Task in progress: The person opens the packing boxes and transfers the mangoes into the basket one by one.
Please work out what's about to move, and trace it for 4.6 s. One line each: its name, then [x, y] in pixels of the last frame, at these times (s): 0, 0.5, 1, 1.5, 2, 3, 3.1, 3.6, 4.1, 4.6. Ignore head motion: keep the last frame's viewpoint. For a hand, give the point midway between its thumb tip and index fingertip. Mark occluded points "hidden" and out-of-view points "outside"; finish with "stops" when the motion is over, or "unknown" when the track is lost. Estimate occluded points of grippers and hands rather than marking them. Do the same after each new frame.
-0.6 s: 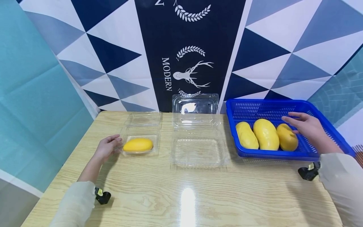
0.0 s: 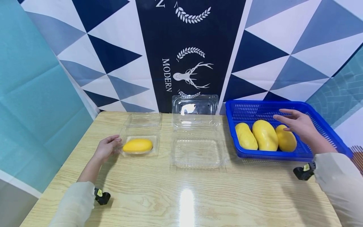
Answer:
right hand: [284, 113] [275, 111] [264, 110] [254, 110] [246, 109] [221, 112] [219, 113] [210, 115] [200, 116] [190, 120]

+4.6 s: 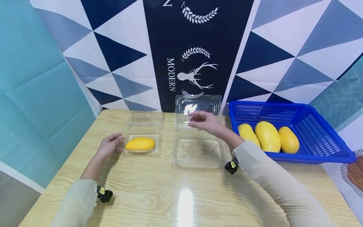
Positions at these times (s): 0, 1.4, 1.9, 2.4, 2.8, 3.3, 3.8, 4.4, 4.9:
right hand: [194, 120] [161, 126] [153, 129] [146, 134] [143, 136] [142, 138] [140, 140] stops

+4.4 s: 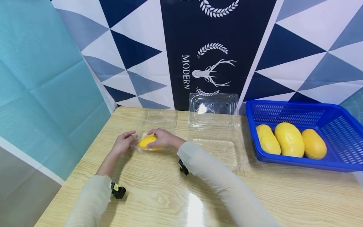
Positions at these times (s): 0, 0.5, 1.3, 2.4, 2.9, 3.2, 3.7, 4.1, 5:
small orange-yellow mango: [152, 142] [153, 141] [152, 141] [153, 134] [156, 132] [158, 130] [163, 130] [167, 129] [179, 125]
right hand: [152, 140] [153, 140] [154, 139] [155, 133] [158, 131] [161, 129] [166, 128] [170, 127] [182, 124]

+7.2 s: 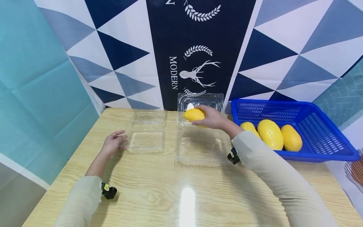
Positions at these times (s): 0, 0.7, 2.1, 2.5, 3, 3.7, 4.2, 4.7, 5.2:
small orange-yellow mango: [196, 117] [205, 115] [231, 111] [236, 112] [241, 112] [253, 113] [262, 114] [269, 115] [277, 116]
right hand: [199, 115] [209, 112] [233, 109] [239, 109] [245, 109] [257, 111] [267, 111] [274, 111] [282, 111]

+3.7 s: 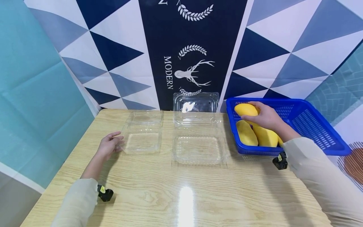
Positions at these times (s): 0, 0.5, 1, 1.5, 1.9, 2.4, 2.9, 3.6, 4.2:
small orange-yellow mango: [247, 112] [256, 112] [263, 113] [270, 113] [275, 114] [284, 117] [290, 120] [292, 124] [296, 126]
right hand: [251, 109] [261, 109] [268, 108] [275, 108] [281, 109] [290, 113] [297, 116] [299, 119] [304, 122]

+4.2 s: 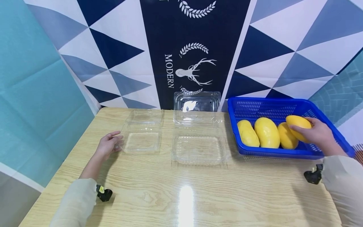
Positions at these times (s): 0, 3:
small orange-yellow mango: [299, 127] [302, 134]

